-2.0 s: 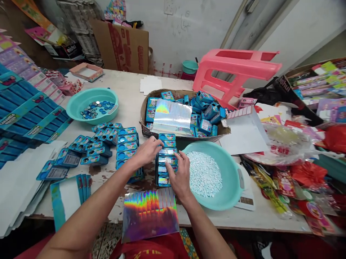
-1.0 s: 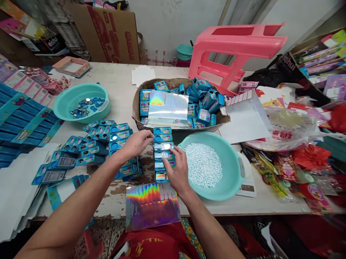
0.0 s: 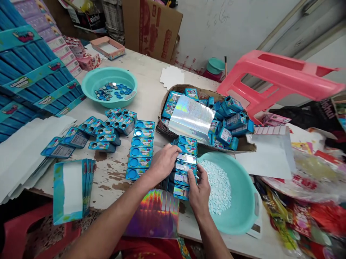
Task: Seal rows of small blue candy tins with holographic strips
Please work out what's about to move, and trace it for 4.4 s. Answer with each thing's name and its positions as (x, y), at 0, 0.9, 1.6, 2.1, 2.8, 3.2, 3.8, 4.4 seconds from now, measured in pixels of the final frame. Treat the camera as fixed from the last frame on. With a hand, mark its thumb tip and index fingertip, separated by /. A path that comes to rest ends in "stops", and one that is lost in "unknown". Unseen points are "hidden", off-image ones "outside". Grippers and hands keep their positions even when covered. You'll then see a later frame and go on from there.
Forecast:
left hand: (177, 152)/(181, 152) (183, 152)/(182, 152) (185, 152)/(182, 156) (188, 151)/(182, 155) (184, 148)/(182, 150) (185, 154)/(182, 153) (185, 157)/(179, 156) (186, 150)/(183, 150)

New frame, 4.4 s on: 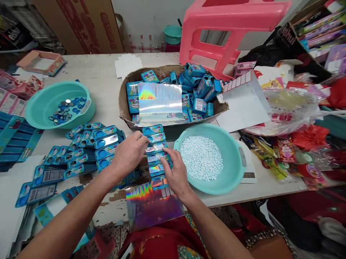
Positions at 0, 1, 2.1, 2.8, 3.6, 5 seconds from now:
left hand: (148, 144)/(148, 144) (146, 147)/(147, 150) (151, 145)/(151, 149) (153, 147)/(150, 148) (142, 154)/(139, 159) (141, 152)/(144, 148)
right hand: (164, 158)/(163, 149) (163, 158)/(162, 148) (164, 158)/(165, 147) (164, 158)/(165, 146) (165, 158)/(166, 146) (157, 146)/(158, 146)

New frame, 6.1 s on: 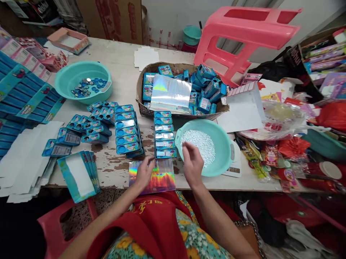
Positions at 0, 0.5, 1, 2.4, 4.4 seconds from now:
left hand: (155, 159)/(156, 154) (157, 164)/(157, 164) (156, 162)/(158, 163) (153, 119)/(153, 118) (154, 126)/(158, 126)
right hand: (182, 150)/(181, 143) (163, 174)/(163, 165) (162, 175)/(162, 173) (167, 118)/(168, 119) (173, 117)/(173, 117)

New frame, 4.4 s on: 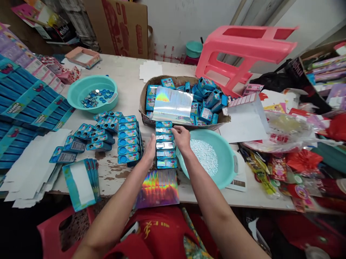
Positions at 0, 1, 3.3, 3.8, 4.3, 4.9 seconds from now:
row of blue candy tins: (165, 145) (165, 145) (167, 147) (120, 195) (106, 177) (108, 174)
holographic sticker sheet: (157, 188) (155, 191) (128, 208) (128, 208) (128, 208) (142, 195)
left hand: (154, 138)/(159, 138) (152, 174)/(154, 175) (157, 139)/(155, 135) unknown
right hand: (173, 129)/(174, 128) (157, 185)/(156, 175) (170, 138)/(164, 138) (107, 215)/(126, 170) (108, 179)/(118, 165) (152, 186)/(151, 180)

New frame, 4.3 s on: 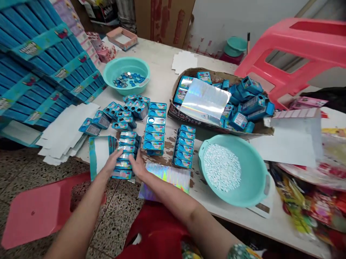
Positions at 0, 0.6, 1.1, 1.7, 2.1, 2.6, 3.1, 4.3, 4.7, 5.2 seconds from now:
holographic sticker sheet: (165, 183) (165, 184) (167, 185) (170, 185) (172, 185) (172, 185) (172, 185) (170, 186) (170, 186) (168, 184)
holographic strip: hidden hidden hidden (179, 179) (191, 179) (192, 161) (189, 162) stops
left hand: (124, 149)/(126, 147) (161, 170)/(161, 164) (164, 166)/(164, 169) (167, 167)/(167, 167) (181, 177)/(181, 181) (178, 158)/(179, 157) (179, 166)/(176, 156) (159, 166)/(160, 168) (159, 170)/(160, 172) (163, 166)/(165, 163)
right hand: (129, 159)/(139, 147) (166, 177)/(166, 172) (166, 178)/(168, 168) (179, 178)/(180, 181) (188, 175)/(187, 178) (188, 162)/(188, 164) (185, 170)/(186, 161) (163, 180)/(163, 174) (163, 178)/(163, 168) (175, 178)/(174, 179)

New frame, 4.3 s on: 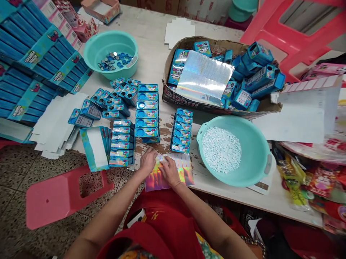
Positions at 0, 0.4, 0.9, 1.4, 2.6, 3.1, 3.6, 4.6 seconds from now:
holographic strip: hidden hidden (168, 163) (181, 138) stops
holographic strip: hidden hidden hidden hidden hidden (159, 166) (179, 147) (182, 132)
left hand: (156, 154)/(158, 155) (157, 157)/(157, 159) (159, 153)/(161, 150) (173, 138)/(176, 135) (151, 161)/(151, 160) (150, 157)/(151, 158) (176, 148)/(177, 150) (179, 141)/(177, 135)
right hand: (161, 167)/(161, 161) (161, 164)/(161, 155) (171, 164)/(171, 165) (185, 140)/(184, 142) (157, 167)/(158, 155) (161, 166)/(160, 167) (184, 147)/(184, 149) (182, 140)/(182, 132)

